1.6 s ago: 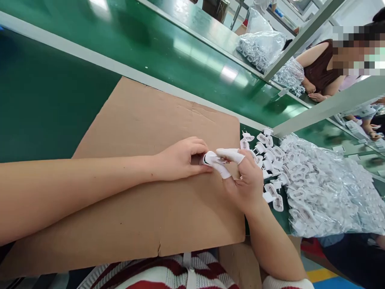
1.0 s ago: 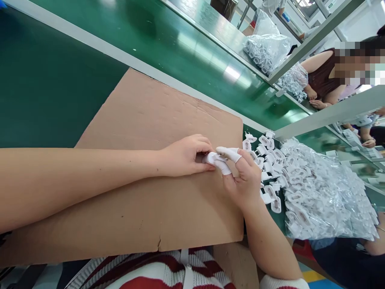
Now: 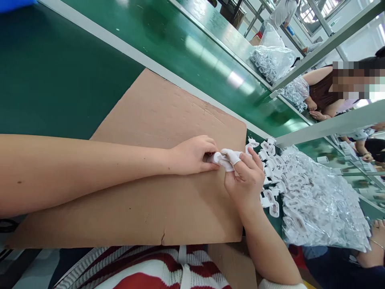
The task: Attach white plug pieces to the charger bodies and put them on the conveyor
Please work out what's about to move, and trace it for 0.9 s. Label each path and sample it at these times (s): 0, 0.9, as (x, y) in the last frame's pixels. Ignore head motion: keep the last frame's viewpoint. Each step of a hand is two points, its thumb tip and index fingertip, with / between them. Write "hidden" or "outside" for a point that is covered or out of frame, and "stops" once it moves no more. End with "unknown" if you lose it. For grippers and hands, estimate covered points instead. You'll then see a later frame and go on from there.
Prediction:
white charger body: (212, 158) (222, 157)
white plug piece: (218, 158) (225, 146)
left hand: (221, 167)/(215, 164) (230, 166)/(223, 158)
right hand: (231, 160)/(222, 156) (251, 157)/(263, 137)

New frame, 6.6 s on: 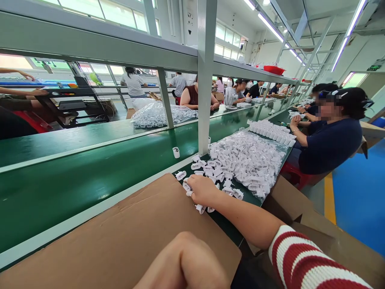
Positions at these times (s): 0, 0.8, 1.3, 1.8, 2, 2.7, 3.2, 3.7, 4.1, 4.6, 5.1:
white charger body: (176, 153) (176, 153) (176, 153) (145, 165) (142, 167) (146, 234) (145, 248) (134, 261) (125, 271) (125, 239) outside
white plug piece: hidden hidden hidden (169, 191) (170, 192) (137, 253) outside outside outside (117, 238) outside
right hand: (193, 193)/(190, 190) (192, 193)/(189, 189) (197, 187)/(191, 188) (180, 194)/(178, 195) (181, 193)/(177, 191) (177, 224)/(178, 215) (162, 234)/(153, 229) (162, 232)/(154, 232) (168, 227)/(162, 228) (175, 192)/(171, 176) (179, 186)/(184, 185)

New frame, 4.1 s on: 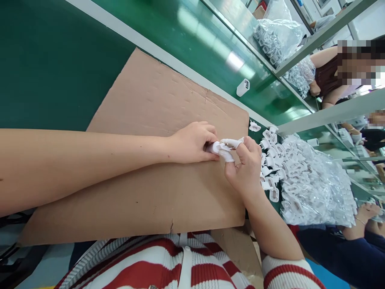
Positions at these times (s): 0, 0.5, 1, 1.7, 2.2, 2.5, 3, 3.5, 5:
white charger body: (212, 148) (241, 128) (176, 17) (176, 17) (176, 17) (176, 17) (176, 17) hidden hidden
white plug piece: (217, 147) (247, 121) outside outside outside outside hidden hidden hidden
white charger body: (243, 88) (243, 88) (243, 88) (239, 136) (233, 147) (228, 146) (224, 145) (217, 145) (257, 145)
white plug piece: hidden hidden (256, 135) (259, 143) (230, 146) (227, 145) (224, 145) (222, 145) (240, 143)
left hand: (219, 158)/(215, 153) (225, 135)/(221, 127) (224, 56)/(201, 22) (226, 140)/(227, 127) (226, 155)/(222, 153) (226, 155)/(222, 153) (226, 154)/(220, 153) (223, 153)/(218, 153) (234, 155)/(240, 145)
right hand: (227, 151)/(224, 145) (248, 134)/(255, 118) (251, 133)/(253, 137) (250, 142)/(251, 136) (233, 149)/(229, 141) (233, 147)/(229, 140) (233, 147)/(228, 144) (232, 147)/(228, 144) (234, 151)/(240, 138)

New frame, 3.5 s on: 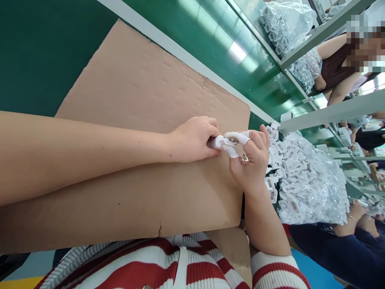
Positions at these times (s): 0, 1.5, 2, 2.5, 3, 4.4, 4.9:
white charger body: (214, 143) (267, 146) (297, 91) (335, 55) (335, 55) (335, 55) hidden
white plug piece: (220, 142) (242, 141) (236, 68) (221, 31) (221, 31) hidden hidden
white charger body: hidden (284, 100) (284, 100) (284, 100) (275, 95) (226, 142) (220, 143)
white plug piece: hidden hidden hidden (280, 135) (278, 137) (228, 142) (225, 142)
left hand: (221, 151)/(216, 151) (233, 154)/(240, 142) (230, 89)/(223, 79) (262, 79)/(254, 35) (258, 98)/(256, 92) (227, 151)/(222, 149) (224, 150)/(220, 149)
right hand: (232, 145)/(227, 141) (234, 149)/(240, 134) (263, 147)/(261, 135) (273, 145)/(275, 134) (282, 135)/(276, 130) (235, 144)/(236, 136) (233, 144)/(230, 137)

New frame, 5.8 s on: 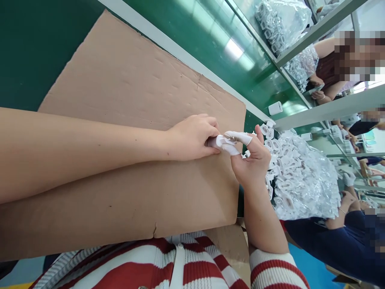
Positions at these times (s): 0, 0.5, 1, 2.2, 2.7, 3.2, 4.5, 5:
white charger body: (215, 142) (212, 143) (211, 142) (212, 146) (240, 147) hidden outside outside
white plug piece: (221, 140) (219, 142) (219, 141) (219, 144) (240, 141) hidden outside outside
white charger body: (275, 108) (275, 108) (275, 108) (275, 108) (275, 108) (275, 108) (237, 148) (222, 145)
white plug piece: hidden hidden hidden hidden hidden (254, 142) (242, 143) (222, 144)
left hand: (219, 150)/(216, 149) (220, 150)/(213, 149) (221, 150)/(214, 148) (220, 150)/(214, 148) (223, 147)/(222, 139) unknown
right hand: (228, 144)/(227, 137) (229, 144)/(230, 138) (228, 143)/(229, 137) (228, 144)/(227, 137) (242, 139)/(245, 120) (253, 142)/(256, 138) (242, 149)/(247, 137) (228, 147)/(227, 137)

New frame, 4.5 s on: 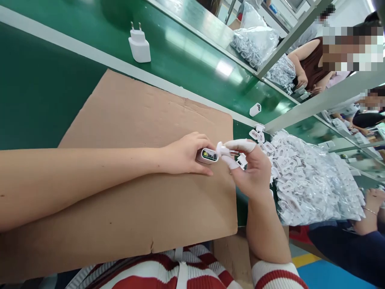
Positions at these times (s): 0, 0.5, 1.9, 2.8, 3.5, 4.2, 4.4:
white charger body: (209, 155) (195, 154) (220, 160) (120, 53) stops
white plug piece: (222, 149) (206, 153) (217, 147) (171, 50) stops
white charger body: (255, 109) (255, 109) (255, 109) (213, 83) (212, 156) (197, 155) (197, 156)
white plug piece: hidden hidden hidden (242, 144) (217, 152) (207, 153) (207, 153)
left hand: (214, 172)/(213, 158) (212, 165)/(205, 163) (217, 158)/(216, 152) (215, 89)/(207, 85) (213, 162)/(210, 158) (211, 162)/(204, 159) (212, 162)/(205, 160)
right hand: (224, 155)/(225, 144) (213, 155)/(209, 147) (233, 147)/(238, 125) (239, 146)/(247, 134) (217, 154)/(222, 146) (213, 154)/(212, 151) (213, 154)/(212, 151)

